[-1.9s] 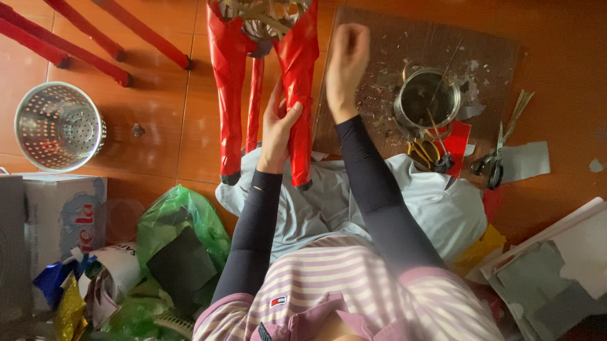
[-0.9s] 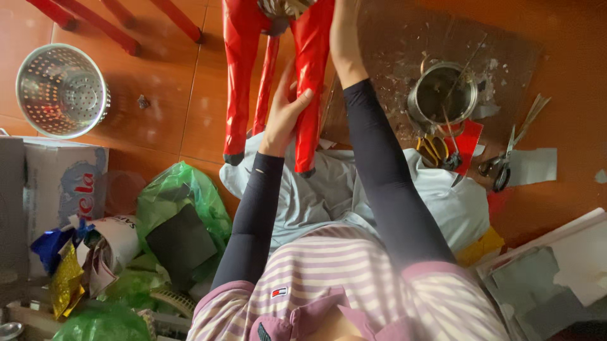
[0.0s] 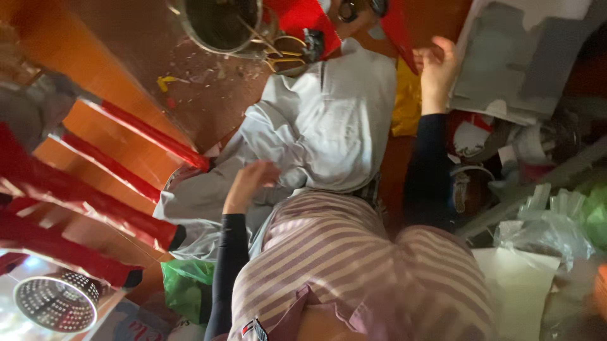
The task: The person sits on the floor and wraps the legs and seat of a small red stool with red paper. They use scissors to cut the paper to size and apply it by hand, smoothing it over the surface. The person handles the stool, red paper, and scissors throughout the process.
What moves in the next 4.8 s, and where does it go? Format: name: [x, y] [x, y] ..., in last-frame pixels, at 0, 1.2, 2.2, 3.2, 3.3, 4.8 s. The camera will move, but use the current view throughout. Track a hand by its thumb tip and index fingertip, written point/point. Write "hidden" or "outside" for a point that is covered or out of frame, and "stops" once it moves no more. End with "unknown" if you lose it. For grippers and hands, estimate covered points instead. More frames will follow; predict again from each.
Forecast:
folded pale pink paper strip: hidden [510, 172] [510, 172] [511, 158] [512, 157] [238, 121]
left hand: [262, 164]/[272, 165] [238, 142]/[244, 137] [229, 145]/[235, 142] [227, 146]/[231, 139] [227, 146]/[231, 139] [235, 129]/[247, 131]
right hand: [421, 47]/[429, 34] [431, 118]/[437, 115] [444, 103]/[433, 105] [503, 155]/[504, 151] [505, 157]/[506, 154] [443, 117]/[437, 113]

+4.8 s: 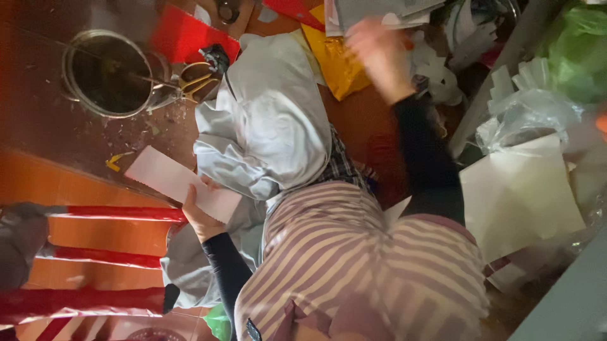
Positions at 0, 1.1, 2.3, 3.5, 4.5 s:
folded pale pink paper strip: [183, 185] [201, 195] [200, 192] stops
bunch of red and white paper sheets: hidden [487, 27] outside outside hidden
round tin of scraps: hidden [431, 43] [414, 25] stops
left hand: [191, 188]/[203, 181] [203, 196]/[216, 189] [202, 191]/[219, 186] [204, 192]/[215, 183] [201, 188]/[220, 181]
right hand: [362, 49]/[355, 49] [405, 66]/[408, 54] outside outside unknown

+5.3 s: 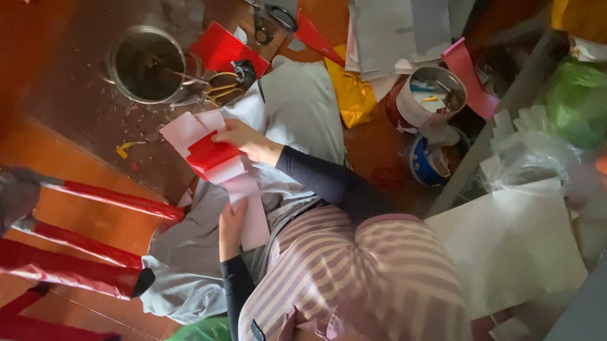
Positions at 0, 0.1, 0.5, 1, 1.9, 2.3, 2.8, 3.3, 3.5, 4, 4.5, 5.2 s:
yellow-handled scissors: [211, 92] [211, 92] [211, 92] [211, 92] [211, 92] [211, 92] [211, 92] [211, 92] [211, 92] [215, 86] [211, 139] [240, 222]
folded pale pink paper strip: [249, 208] [242, 207] [236, 222] [218, 267] stops
bunch of red and white paper sheets: [204, 147] [199, 149] [210, 148] [194, 183] [199, 199] [202, 199] [195, 191] [185, 207] [192, 207] [193, 216] [194, 221] [204, 226]
left hand: [243, 201]/[240, 200] [243, 205]/[228, 203] [243, 221]/[226, 209] [207, 228]/[186, 216] [207, 214]/[194, 202] [214, 218]/[180, 209] [223, 228]/[183, 221] [191, 217]/[151, 223] [189, 217]/[161, 215] [192, 230]/[157, 219] [196, 233]/[157, 219] [198, 234]/[164, 212]
right hand: [214, 138]/[204, 135] [210, 139]/[203, 138] [216, 138]/[214, 135] [198, 176]/[182, 167] [193, 193]/[182, 173] [199, 196]/[189, 183] [188, 176]/[175, 161] [182, 198]/[165, 188] [191, 182]/[191, 176] [224, 85]/[217, 79] [230, 161]/[212, 144] [246, 235]/[236, 224]

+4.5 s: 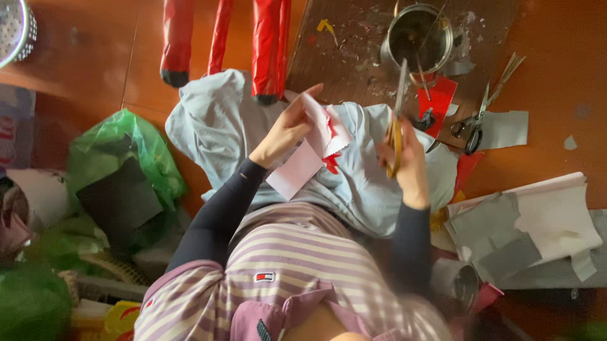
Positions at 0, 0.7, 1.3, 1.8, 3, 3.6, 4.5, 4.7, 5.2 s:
yellow-handled scissors: [396, 123] [350, 185] [349, 175] [349, 188] [386, 127] [304, 197] [362, 175] [363, 178] [357, 181]
bunch of red and white paper sheets: [324, 128] [321, 141] [327, 148] [319, 121] [348, 136] [332, 136] [326, 142] [326, 135] [324, 136]
left hand: [310, 131]/[320, 88] [308, 132]/[335, 98] [319, 137]/[348, 120] [308, 117]/[324, 84] [328, 133]/[345, 113] [325, 131]/[327, 105] [315, 144]/[332, 103] [311, 140]/[327, 97] [310, 142]/[330, 104]
right hand: [382, 148]/[393, 126] [362, 209]/[338, 177] [358, 190]/[338, 174] [359, 212]/[337, 185] [360, 140]/[384, 119] [312, 200]/[305, 186] [380, 194]/[346, 171] [379, 197]/[348, 174] [371, 199]/[340, 177]

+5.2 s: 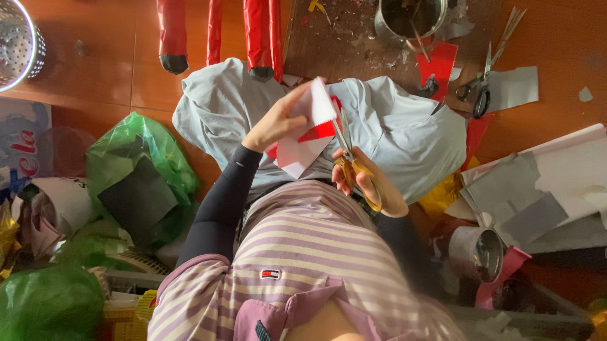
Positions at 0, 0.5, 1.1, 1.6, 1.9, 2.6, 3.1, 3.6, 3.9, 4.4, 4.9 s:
yellow-handled scissors: [348, 157] [348, 149] [346, 167] [344, 157] [348, 150] [403, 79] [423, 84] stops
wooden glue stick: [419, 42] [419, 42] [419, 42] [419, 42] [419, 42] [419, 42] [419, 42] [465, 27] [420, 37] [363, 38] [360, 90]
bunch of red and white paper sheets: [313, 116] [319, 122] [297, 101] [308, 103] [311, 103] [320, 101] [362, 71] [370, 53] [366, 41] stops
red paper strip with white back: hidden hidden hidden hidden hidden [320, 95] [354, 73] [351, 54] [342, 56] [343, 50] [346, 42]
left hand: [301, 124]/[317, 82] [304, 124]/[330, 94] [287, 108]/[302, 66] [296, 111]/[316, 76] [300, 110]/[320, 80] [318, 93]/[314, 58] [346, 95]/[335, 61] [331, 78]/[330, 73] [328, 77]/[328, 73] [334, 76]/[335, 78] [336, 77]/[336, 82]
right hand: [365, 175]/[334, 157] [366, 162]/[336, 154] [358, 184]/[333, 165] [351, 178]/[332, 157] [352, 168]/[335, 152] [394, 86]/[404, 77] [371, 48]/[369, 47] [462, 72]/[465, 54] [408, 81]/[404, 76] [380, 75]/[375, 61] [378, 123]/[374, 112]

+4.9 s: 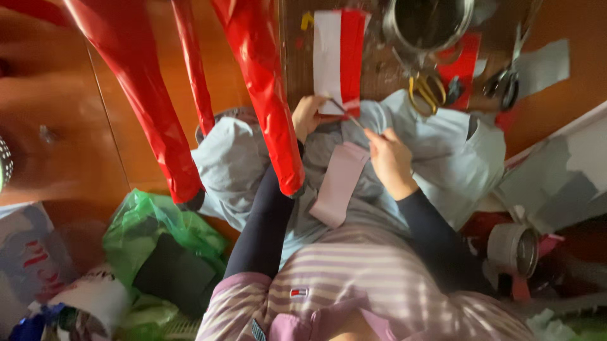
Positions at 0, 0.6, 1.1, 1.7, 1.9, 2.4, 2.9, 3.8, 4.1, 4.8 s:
red paper-covered stool frame: [180, 43] [180, 43] [180, 43] [180, 43] [180, 43] [180, 43] [180, 43] outside outside [155, 3]
wooden glue stick: [349, 117] [366, 109] [346, 41] [413, 34] [404, 67] stops
red paper strip with white back: [327, 62] [332, 53] [323, 56] [322, 84] [315, 99] [308, 141] [244, 118] outside outside outside
left hand: [324, 97]/[324, 101] [324, 91]/[331, 90] [319, 90]/[327, 88] [312, 108]/[316, 107] [309, 122]/[313, 119] [308, 158]/[302, 150] [170, 147]/[153, 137] outside outside outside
right hand: [373, 140]/[367, 129] [382, 142]/[380, 127] [359, 76]/[354, 51] [417, 71]/[417, 53] [346, 135]/[340, 124] [320, 155]/[323, 139] [322, 85]/[323, 83] outside outside outside

